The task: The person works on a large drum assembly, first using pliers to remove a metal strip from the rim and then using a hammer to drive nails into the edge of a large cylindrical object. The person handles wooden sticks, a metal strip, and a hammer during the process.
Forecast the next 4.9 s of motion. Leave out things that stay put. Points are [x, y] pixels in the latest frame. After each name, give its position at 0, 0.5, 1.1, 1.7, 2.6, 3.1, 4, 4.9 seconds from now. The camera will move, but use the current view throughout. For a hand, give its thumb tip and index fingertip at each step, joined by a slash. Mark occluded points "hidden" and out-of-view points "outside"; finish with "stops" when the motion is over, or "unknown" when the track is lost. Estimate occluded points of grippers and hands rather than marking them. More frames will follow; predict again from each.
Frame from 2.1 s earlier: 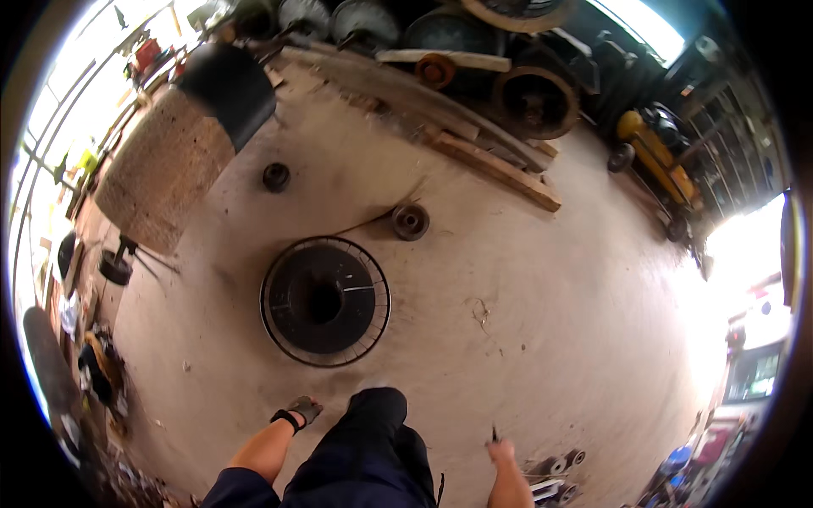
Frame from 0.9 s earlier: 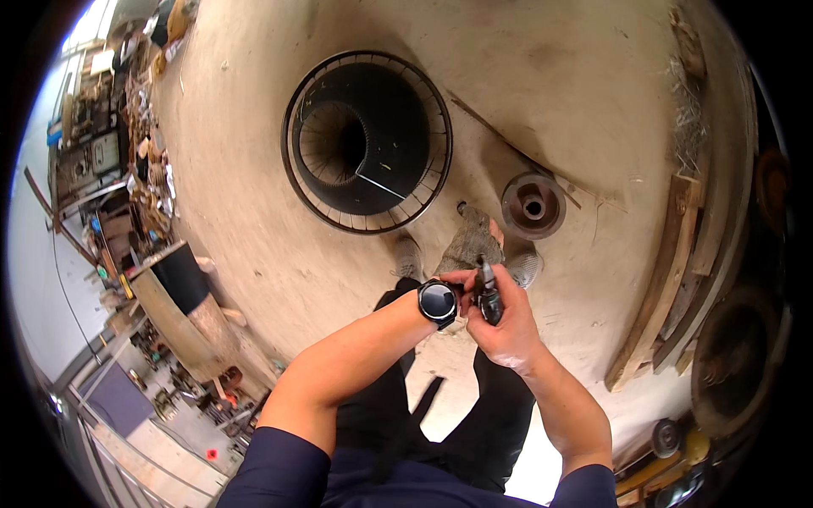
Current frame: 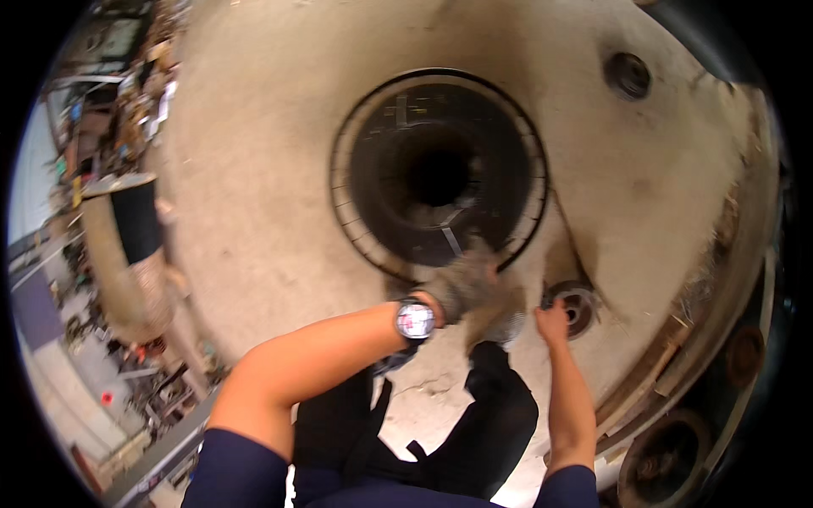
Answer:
green-handled pliers: [547, 302] [520, 271] stops
thin wooden stick: [572, 241] [568, 246] [485, 221] [417, 182] [406, 182] [403, 186] [405, 186] [418, 179]
thin wooden stick: [575, 251] [575, 251] [575, 251] [556, 213] [508, 131] [417, 163] [417, 166] [427, 174]
left hand: [476, 278]/[478, 271] [442, 243]/[445, 235] [407, 208]/[419, 217] [342, 219]/[351, 216] [361, 229]/[368, 232] [378, 242]/[385, 239] [380, 246]/[394, 241] [354, 251]/[378, 250]
right hand: [538, 308]/[554, 300] [568, 257]/[576, 253] [456, 237]/[457, 237] [556, 234]/[557, 222] [542, 174]/[540, 167] [431, 166]/[438, 157] [453, 182]/[458, 179] [543, 198]/[544, 190]

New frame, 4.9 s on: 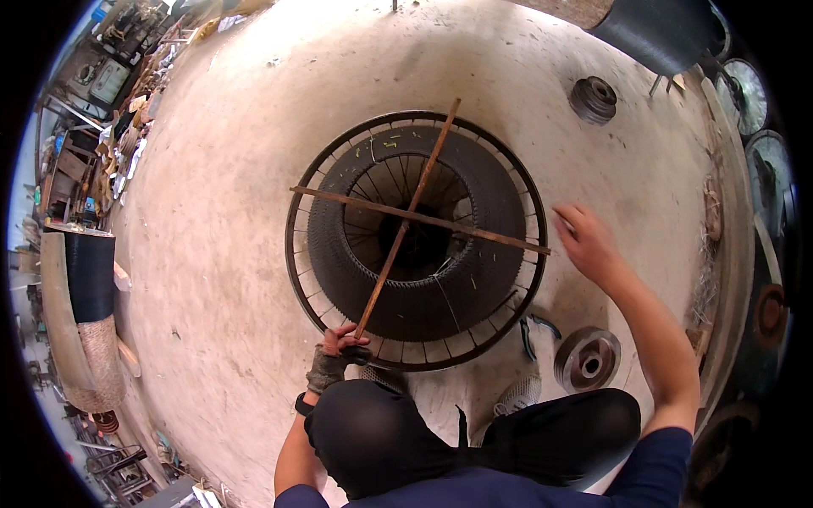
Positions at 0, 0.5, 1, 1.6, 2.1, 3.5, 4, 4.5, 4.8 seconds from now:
green-handled pliers: [535, 330] [535, 330] [535, 330] [535, 330] [535, 330] [529, 323] [549, 316] [482, 287] [474, 290]
thin wooden stick: [409, 218] [368, 298] stops
large rusty metal pulley: [588, 361] [584, 357] [587, 356] [602, 350] [410, 219] [401, 209] stops
left hand: [326, 325]/[355, 326] [301, 306]/[329, 312] [283, 323]/[305, 327] [313, 373]/[328, 374] [328, 432]/[338, 431] [418, 336]/[408, 318] [409, 338]/[399, 319] [434, 359]/[432, 349] [442, 359]/[443, 351]
right hand: [559, 226]/[557, 219] [576, 371]/[591, 355] [565, 380]/[576, 353] [609, 380]/[601, 336] [465, 274]/[403, 231] [529, 348]/[537, 330] [570, 337]/[563, 327] [509, 312]/[500, 296] [500, 318]/[494, 301]

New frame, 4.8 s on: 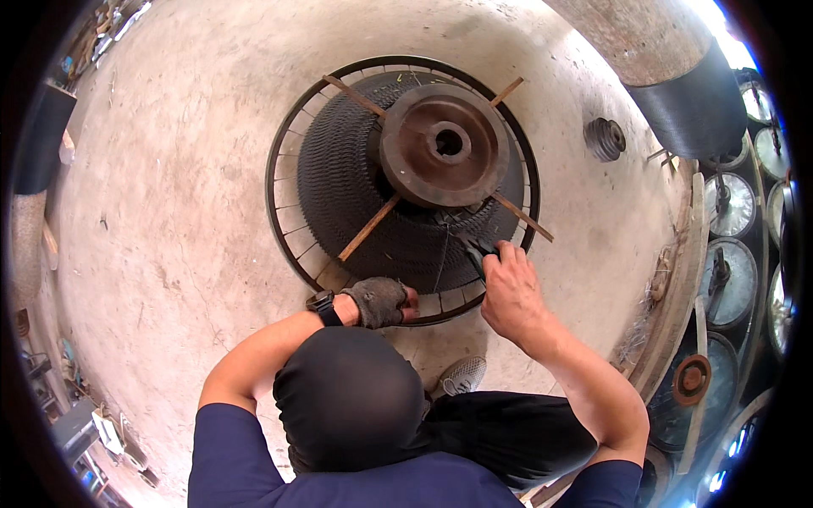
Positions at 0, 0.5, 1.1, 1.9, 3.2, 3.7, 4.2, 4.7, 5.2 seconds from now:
green-handled pliers: [476, 253] [469, 258] [481, 262] [555, 272] [566, 291] [496, 263] [471, 265] [460, 272] [464, 270]
coil of black toothed metal strip: [410, 184] [410, 184] [410, 184] [411, 182] [449, 197] [424, 191] [409, 191] stops
spoked wheel turntable: [403, 190] [403, 190] [403, 190] [403, 188] [441, 199] [421, 196] [407, 192] stops
left hand: [414, 316]/[412, 308] [409, 320]/[409, 314] [400, 318]/[401, 312] [385, 318]/[404, 311] [470, 294]/[467, 266] [509, 248]/[490, 253] [417, 272]/[419, 247] stops
right hand: [494, 288]/[493, 269] [475, 305]/[483, 280] [507, 286]/[501, 275] [561, 298]/[557, 291] [548, 328]/[555, 336] [505, 300]/[514, 279] [477, 312]/[484, 290] [479, 309]/[481, 292] [470, 315]/[480, 294]

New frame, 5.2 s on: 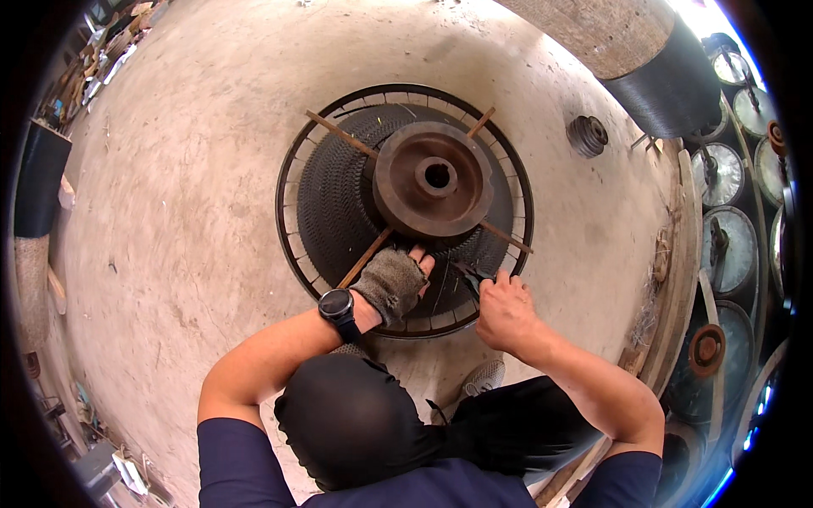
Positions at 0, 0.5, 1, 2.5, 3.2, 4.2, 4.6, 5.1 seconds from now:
green-handled pliers: [473, 277] [476, 271] [478, 282] [492, 362] [475, 258] [477, 247] [474, 249] [559, 264]
thin wire tie: [443, 282] [442, 282] [441, 283] [446, 251] [442, 255] [450, 248] [448, 251] [496, 247]
left hand: [425, 285]/[426, 262] [425, 284]/[425, 262] [411, 326]/[425, 315] [425, 340]/[444, 336] [426, 357]/[420, 352] [423, 339]/[431, 327] [425, 336]/[434, 325] [419, 339]/[440, 332]
right hand: [484, 318]/[491, 297] [500, 297]/[497, 285] [500, 305]/[496, 300] [523, 383]/[521, 372] [500, 283]/[497, 267] [508, 269]/[503, 258] [505, 270]/[503, 259] [598, 293]/[588, 280]

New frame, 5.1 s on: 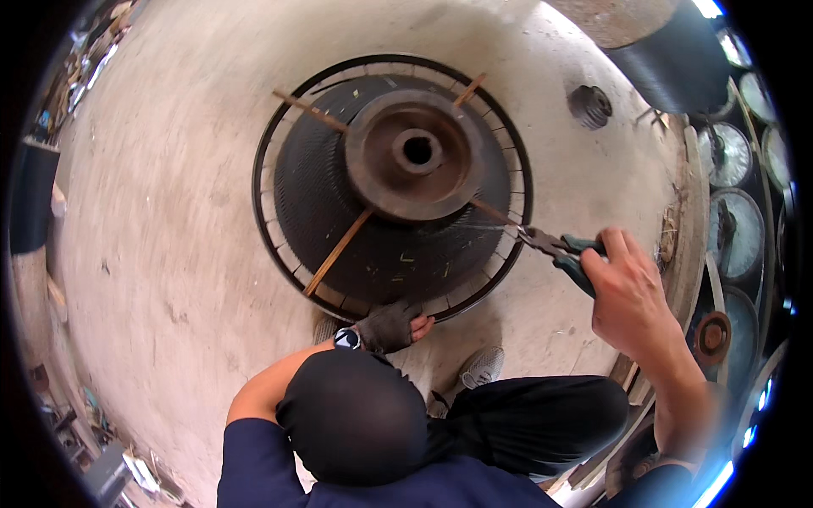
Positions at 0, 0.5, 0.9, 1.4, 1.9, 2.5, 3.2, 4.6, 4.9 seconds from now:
green-handled pliers: [560, 250] [632, 369] [593, 349] [539, 323] [548, 265] [505, 224] [496, 257] [490, 274] [490, 276]
coil of black toothed metal strip: [393, 188] [393, 188] [393, 188] [404, 185] [408, 179] [401, 179] [397, 185] stops
spoked wheel turntable: [393, 190] [393, 190] [393, 190] [406, 188] [413, 187] [402, 188] [395, 190] stops
thin wire tie: [489, 229] [639, 346] hidden hidden hidden hidden hidden hidden hidden
thin wire tie: hidden hidden hidden hidden [534, 211] [534, 211] [534, 211] [486, 242] [482, 244]
left hand: [412, 327]/[433, 319] [392, 333]/[402, 328] [377, 326]/[385, 321] [305, 308]/[309, 299] [249, 283]/[250, 266] [410, 312]/[434, 310] [418, 302]/[443, 295] [454, 254]/[447, 214] [456, 260]/[449, 220]
right hand: [605, 286]/[594, 270] [614, 387]/[615, 375] [523, 402]/[518, 390] [543, 351]/[533, 332] [560, 292]/[556, 273] [528, 257]/[524, 233] [517, 293]/[514, 267] [512, 301]/[509, 287] [512, 301]/[507, 289]

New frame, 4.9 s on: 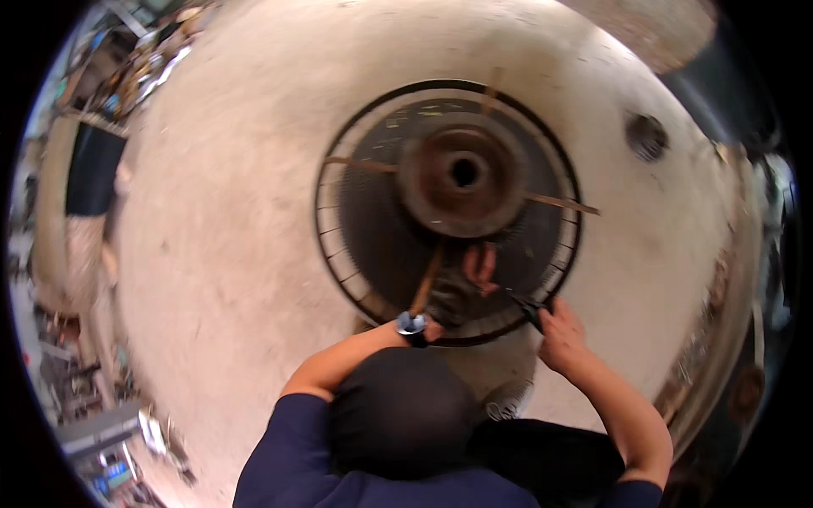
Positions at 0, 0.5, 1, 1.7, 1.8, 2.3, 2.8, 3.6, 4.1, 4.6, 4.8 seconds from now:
green-handled pliers: [528, 307] [530, 308] [525, 302] [556, 336] [567, 339] [525, 250] [527, 246] [589, 402] [595, 374] stops
thin wire tie: [512, 272] [507, 274] [503, 277] [499, 240] [499, 240] [499, 240] [504, 242] hidden hidden hidden hidden
left hand: [496, 287]/[492, 247] [499, 302]/[491, 255] [473, 314]/[491, 299] [473, 316]/[491, 302] [473, 315]/[491, 302] [476, 308]/[493, 298] [482, 312]/[497, 301] [465, 339]/[480, 334] [463, 333]/[480, 328] [498, 348]/[512, 316] [502, 352]/[513, 312]
right hand: [546, 335]/[543, 323] [549, 337]/[547, 323] [546, 333]/[542, 318] [579, 355]/[573, 343] [589, 357]/[580, 344] [561, 277]/[554, 260] [562, 273]/[560, 266] [577, 420]/[583, 409] [537, 339]/[529, 329] [566, 294]/[556, 301] [585, 277]/[576, 285]

